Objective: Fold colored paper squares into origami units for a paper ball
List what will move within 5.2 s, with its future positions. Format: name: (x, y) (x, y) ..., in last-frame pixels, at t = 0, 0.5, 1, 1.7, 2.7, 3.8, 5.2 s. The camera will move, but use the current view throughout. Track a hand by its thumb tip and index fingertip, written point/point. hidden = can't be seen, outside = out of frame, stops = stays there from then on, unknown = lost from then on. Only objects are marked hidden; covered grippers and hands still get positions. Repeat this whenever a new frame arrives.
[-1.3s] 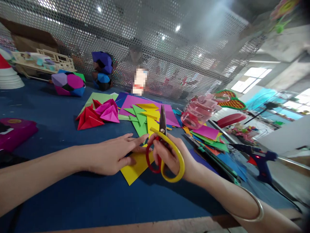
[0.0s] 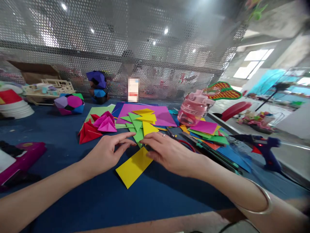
yellow origami paper square: (135, 167) (136, 171) (134, 171) (132, 166) (133, 154) (136, 152) (138, 157)
left hand: (132, 143)/(136, 134) (131, 144)/(136, 138) (138, 147)/(141, 143) (137, 158)/(147, 145) (124, 146)/(135, 131) (135, 153)/(139, 133) (132, 181)/(131, 188)
right hand: (148, 152)/(142, 142) (141, 177)/(137, 154) (148, 154)/(146, 158) (149, 161)/(134, 154) (151, 155)/(145, 156) (148, 165)/(140, 166) (143, 163)/(148, 164)

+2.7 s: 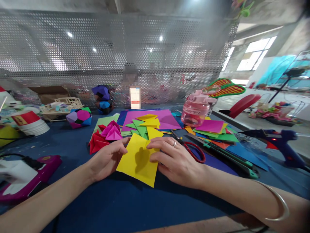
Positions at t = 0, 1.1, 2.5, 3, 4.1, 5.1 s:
yellow origami paper square: (139, 160) (142, 157) (145, 163) (142, 163) (144, 163) (147, 161)
left hand: (130, 152)/(139, 137) (141, 158)/(144, 139) (141, 187)/(141, 194) (141, 186)/(140, 194) (141, 182)/(142, 194) (146, 192)/(150, 188)
right hand: (157, 159)/(151, 161) (155, 169)/(147, 171) (151, 169)/(156, 169) (150, 165)/(153, 168) (150, 167)/(154, 172) (152, 172)/(150, 159)

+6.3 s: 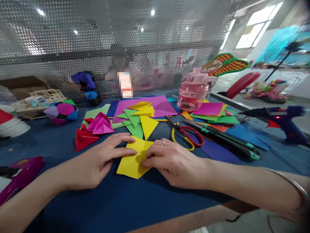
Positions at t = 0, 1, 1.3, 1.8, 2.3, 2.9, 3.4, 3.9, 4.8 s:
left hand: (112, 158)/(138, 155) (136, 169)/(135, 172) (135, 169)/(129, 172) (135, 167)/(126, 172) (135, 169)/(125, 170) (135, 172)/(128, 162) (129, 165)/(120, 146) (124, 164)/(131, 155) unknown
right hand: (153, 163)/(142, 169) (154, 191)/(140, 193) (155, 191)/(140, 192) (155, 192)/(141, 192) (156, 192)/(139, 194) (155, 198)/(134, 192) (155, 203)/(134, 193) (154, 199)/(134, 195) (154, 171)/(138, 172)

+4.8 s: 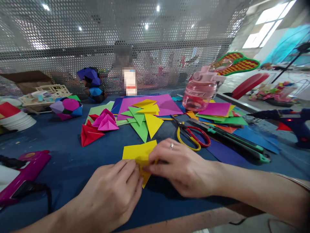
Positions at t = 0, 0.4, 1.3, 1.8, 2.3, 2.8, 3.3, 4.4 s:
right hand: (162, 169)/(145, 170) (159, 148)/(151, 153) (165, 174)/(158, 179) (150, 165)/(154, 165) (146, 163)/(150, 163) (148, 162)/(151, 162) (147, 164)/(152, 162) (152, 162)/(149, 150)

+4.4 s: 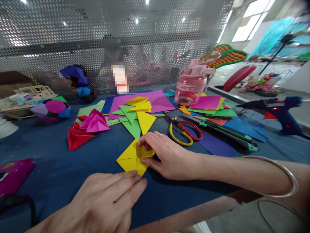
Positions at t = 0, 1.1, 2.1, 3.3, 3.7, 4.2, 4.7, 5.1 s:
yellow origami paper square: (136, 159) (141, 158) (140, 163) (134, 159) stops
left hand: (126, 195)/(149, 186) (138, 183)/(148, 181) (123, 170)/(137, 169) (127, 189)/(138, 193) (131, 185)/(149, 172) (134, 189)/(149, 173) (133, 185)/(148, 177) (129, 187)/(141, 192)
right hand: (144, 161)/(140, 149) (149, 142)/(144, 137) (156, 169)/(139, 171) (139, 160)/(144, 159) (139, 162)/(146, 159) (139, 163)/(145, 152) (145, 159)/(145, 147) (150, 153)/(146, 146)

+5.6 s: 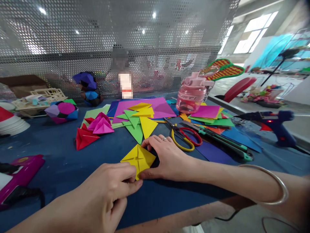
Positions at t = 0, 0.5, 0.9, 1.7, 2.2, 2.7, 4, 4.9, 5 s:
yellow origami paper square: (138, 159) (138, 159) (138, 162) (135, 161) (141, 153) (130, 133) (129, 144) stops
left hand: (125, 193)/(137, 200) (123, 191)/(143, 197) (125, 187)/(143, 192) (130, 161)/(136, 143) (128, 148)/(128, 154) (120, 135)/(121, 130) (122, 142)/(125, 132) (124, 143)/(129, 137) (125, 147)/(131, 138)
right hand: (140, 177)/(144, 149) (153, 157)/(146, 145) (154, 154)/(147, 151) (146, 168)/(149, 154) (144, 142)/(139, 138) (124, 131)/(127, 130) (135, 151)/(133, 148) (136, 142)/(133, 135) (137, 141)/(135, 133)

